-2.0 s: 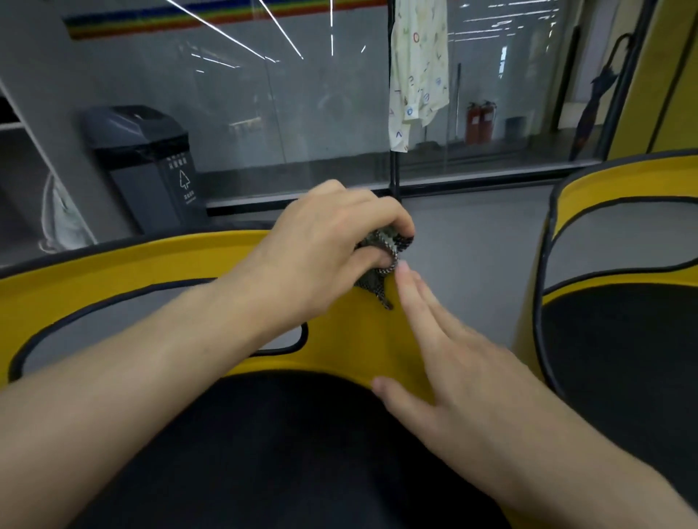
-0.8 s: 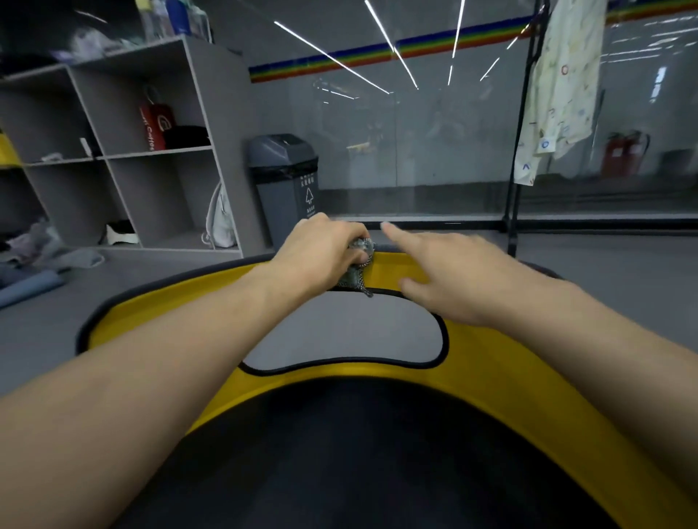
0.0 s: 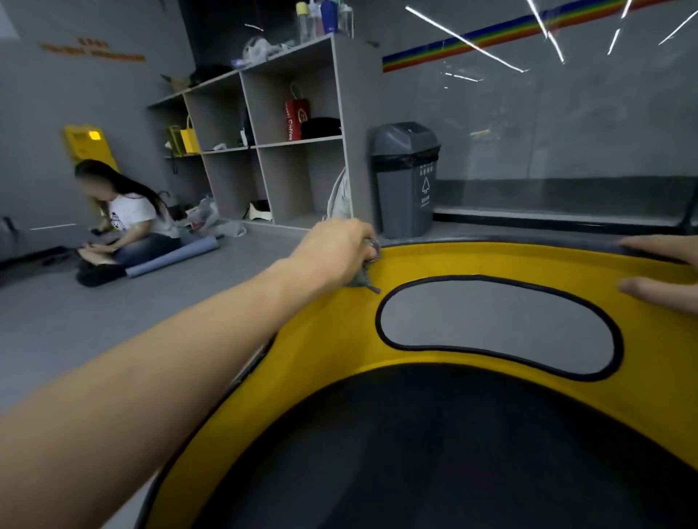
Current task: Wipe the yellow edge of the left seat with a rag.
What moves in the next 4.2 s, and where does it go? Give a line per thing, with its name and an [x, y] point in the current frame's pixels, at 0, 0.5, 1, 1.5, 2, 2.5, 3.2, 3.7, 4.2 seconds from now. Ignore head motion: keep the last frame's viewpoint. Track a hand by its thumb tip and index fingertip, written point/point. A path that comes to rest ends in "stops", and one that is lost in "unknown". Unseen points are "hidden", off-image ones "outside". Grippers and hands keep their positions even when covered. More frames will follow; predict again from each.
gray-green woven rag: [365, 267] [290, 300] [298, 304] [347, 314] [353, 322] [425, 268] [334, 258] [485, 238] [526, 248]
left hand: [374, 249]/[370, 252] [316, 267]/[317, 256] [304, 252]/[308, 244] [357, 357]/[382, 312] [389, 364]/[388, 315] [455, 321]/[467, 276] [370, 308]/[374, 258] [580, 243]/[587, 192] [500, 242]/[506, 230]

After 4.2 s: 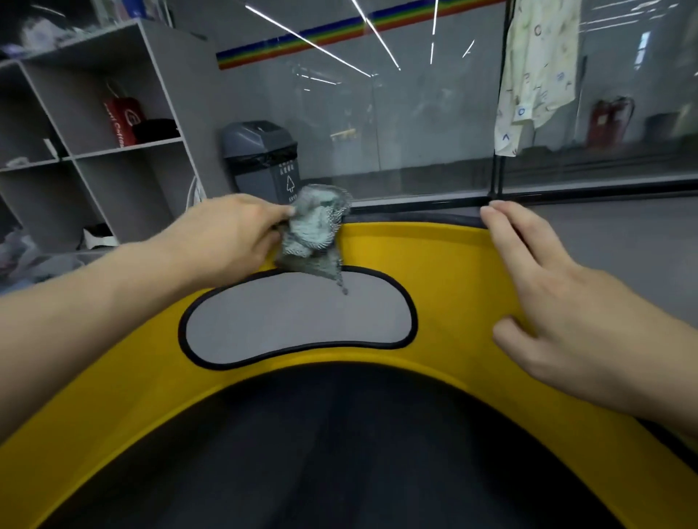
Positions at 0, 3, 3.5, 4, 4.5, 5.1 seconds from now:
gray-green woven rag: [315, 230] hidden outside outside outside outside

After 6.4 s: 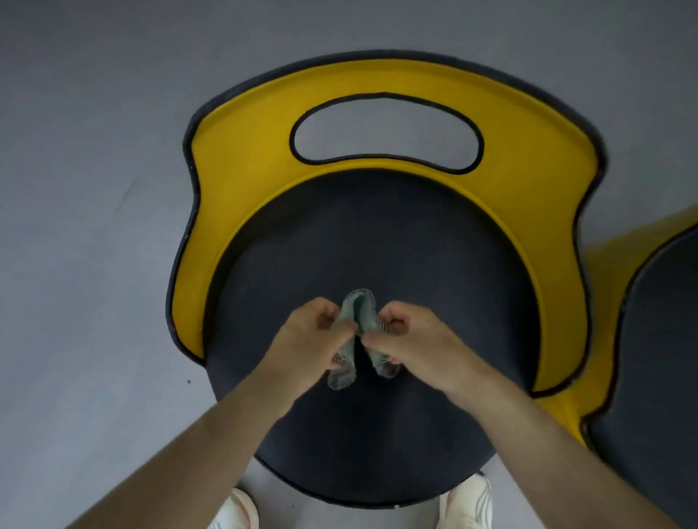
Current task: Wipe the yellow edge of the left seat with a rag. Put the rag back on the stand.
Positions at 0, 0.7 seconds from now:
gray-green woven rag: [358, 327] outside
left hand: [351, 323]/[348, 326] outside
right hand: [359, 338]/[371, 341] outside

